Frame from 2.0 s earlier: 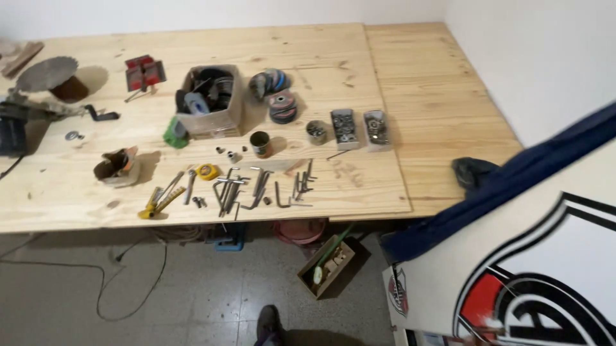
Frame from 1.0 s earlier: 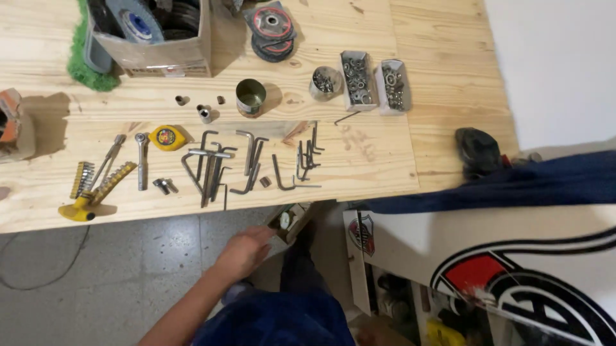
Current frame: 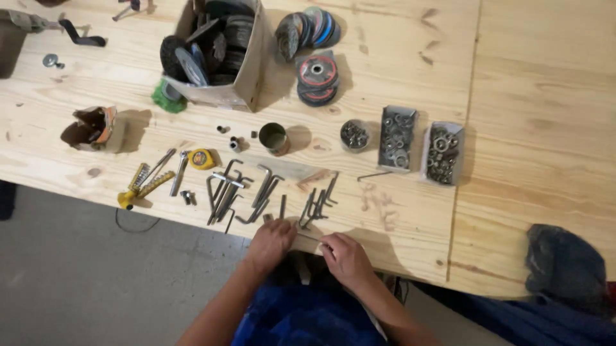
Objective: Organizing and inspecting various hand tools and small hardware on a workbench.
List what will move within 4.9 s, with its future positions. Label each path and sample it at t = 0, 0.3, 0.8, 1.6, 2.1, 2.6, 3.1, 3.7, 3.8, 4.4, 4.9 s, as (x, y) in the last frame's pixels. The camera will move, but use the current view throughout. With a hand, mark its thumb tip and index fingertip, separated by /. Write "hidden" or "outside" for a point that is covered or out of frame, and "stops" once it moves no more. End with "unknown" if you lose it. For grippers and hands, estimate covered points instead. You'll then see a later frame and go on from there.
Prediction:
metal T-handle wrench: (226, 186) (226, 186) (224, 180) (350, 213) (387, 226) (377, 217) (370, 211) stops
bunch of hex keys: (223, 198) (223, 198) (223, 198) (228, 185) (229, 188) (232, 187) (234, 188) (239, 184) (244, 180) (210, 170) (204, 177)
left hand: (293, 233)/(293, 231) (291, 230)/(293, 222) (222, 190)/(217, 189) (226, 183)/(230, 180) (223, 178)/(217, 180) (234, 198)/(228, 194) (230, 203)/(227, 198) (236, 195)/(232, 190) (241, 192)/(236, 186) (213, 182)/(211, 181) (214, 185)/(206, 190)
right hand: (320, 246)/(318, 240) (308, 237)/(307, 213) (263, 209)/(264, 205) (341, 228)/(346, 228) (379, 237)/(389, 242) (366, 225)/(372, 242) (305, 215)/(306, 215) (280, 177)/(283, 176) (279, 179)/(283, 175) (279, 178)/(283, 175) (282, 172)/(283, 171)

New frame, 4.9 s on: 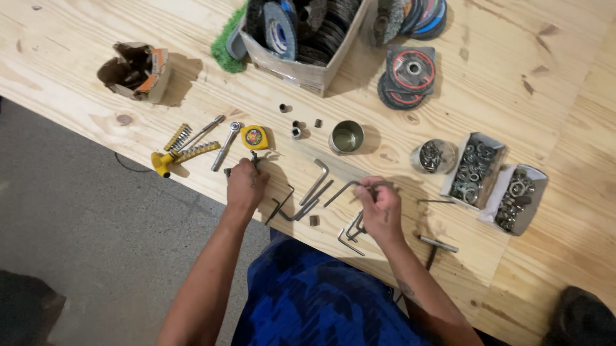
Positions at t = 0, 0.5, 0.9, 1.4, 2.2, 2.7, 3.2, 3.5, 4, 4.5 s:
bunch of hex keys: (255, 163) (302, 236) (280, 226) (253, 211) (265, 204) (278, 186) (291, 176) (299, 178) (310, 187) (363, 225)
left hand: (265, 175)/(254, 177) (311, 220)/(316, 220) (292, 216)/(296, 215) (262, 199)/(271, 202) (274, 205)/(263, 211) (283, 194)/(275, 198) (293, 189)/(284, 186) (289, 191)/(290, 185) (313, 205)/(304, 201) (372, 240)/(358, 234)
right hand: (357, 189)/(357, 188) (320, 212)/(323, 210) (305, 220)/(304, 232) (281, 215)/(278, 209) (315, 194)/(316, 194) (330, 190)/(333, 190) (343, 194)/(341, 190) (375, 232)/(373, 221) (451, 255)/(449, 242) (376, 223)/(348, 222)

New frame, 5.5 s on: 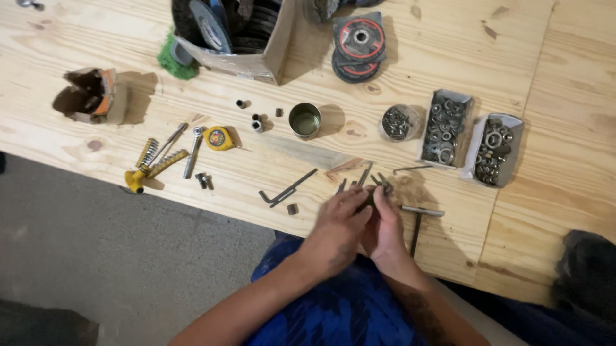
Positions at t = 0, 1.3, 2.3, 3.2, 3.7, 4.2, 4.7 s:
bunch of hex keys: (375, 195) (389, 242) (380, 264) (371, 245) (384, 246) (380, 252) (370, 248)
left hand: (358, 226)/(371, 200) (372, 202)/(385, 192) (333, 219)/(335, 215) (358, 239)/(368, 241) (332, 210)/(343, 197) (330, 211)/(336, 200) (329, 206)/(328, 200)
right hand: (377, 185)/(363, 186) (382, 235)/(380, 235) (376, 254)/(375, 255) (365, 235)/(364, 236) (379, 241)/(377, 234) (373, 246)/(374, 237) (368, 241)/(367, 233)

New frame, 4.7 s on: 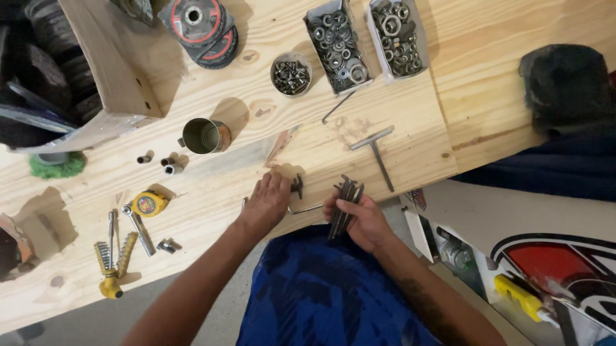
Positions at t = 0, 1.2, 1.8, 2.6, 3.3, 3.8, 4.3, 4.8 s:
bunch of hex keys: (344, 207) (360, 171) (358, 191) (392, 163) (275, 194) (235, 209) (171, 113) (190, 112)
left hand: (288, 192)/(284, 187) (297, 213)/(294, 208) (352, 213)/(352, 203) (320, 160)/(322, 156) (251, 201)/(253, 190) (225, 187)/(226, 188) (188, 159)/(146, 118) (213, 148)/(164, 105)
right hand: (337, 202)/(333, 195) (347, 167)/(351, 169) (351, 179)/(343, 185) (376, 164)/(374, 158) (275, 199)/(272, 189) (229, 212)/(231, 205) (174, 112)/(178, 111) (177, 116)/(178, 116)

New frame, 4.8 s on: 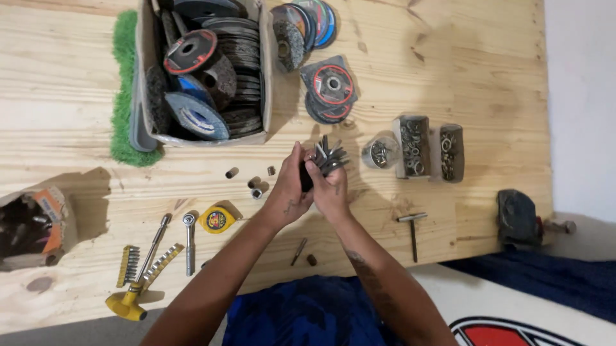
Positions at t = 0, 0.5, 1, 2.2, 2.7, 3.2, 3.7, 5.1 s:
bunch of hex keys: (324, 161) (317, 166) (317, 171) (304, 167) (302, 168) stops
short steel rod bit: (299, 252) (299, 252) (299, 252) (299, 252) (299, 252) (299, 252) (299, 252) (337, 247)
small dark metal socket: (312, 259) (312, 259) (312, 259) (312, 259) (312, 259) (312, 259) (312, 259) (345, 244)
left hand: (316, 191)/(298, 145) (314, 185)/(305, 151) (313, 186)/(301, 146) (306, 165)/(294, 163) (292, 183)/(285, 144) (274, 168)/(278, 166) (264, 173)/(267, 164) (344, 252)/(336, 231)
right hand: (308, 159)/(305, 158) (306, 172)/(301, 164) (306, 183)/(304, 165) (321, 166)/(319, 161) (319, 162)/(322, 150) (311, 152)/(310, 139) (368, 174)/(365, 170) (354, 249)/(345, 235)

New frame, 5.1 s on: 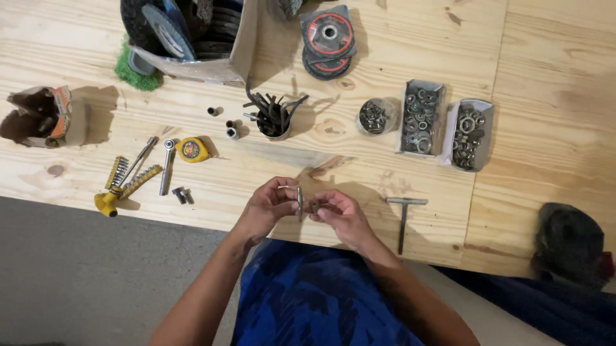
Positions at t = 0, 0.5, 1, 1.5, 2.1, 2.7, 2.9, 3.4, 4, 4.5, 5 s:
short steel rod bit: (299, 203) (303, 200) (291, 193) (278, 195) (250, 204) (213, 210) (208, 201) (199, 199) (223, 190) (219, 131) (261, 97)
small dark metal socket: (316, 207) (323, 209) (313, 199) (294, 198) (278, 204) (241, 201) (229, 198) (224, 193) (249, 189) (282, 187) (284, 187)
left hand: (300, 206)/(299, 183) (301, 200)/(299, 189) (291, 196)/(288, 183) (280, 201)/(284, 193) (237, 211)/(244, 205) (208, 218)/(207, 217) (202, 215)/(199, 216) (196, 209)/(193, 209) (220, 198)/(222, 199) (229, 135)/(232, 133) (263, 113)/(272, 117)
right hand: (318, 210)/(315, 195) (328, 211)/(319, 198) (313, 202)/(311, 199) (300, 203)/(294, 207) (290, 204)/(287, 199) (251, 206)/(247, 201) (229, 207)/(228, 199) (232, 194)/(231, 191) (261, 186)/(258, 194) (278, 181)/(278, 183) (275, 183)/(278, 182)

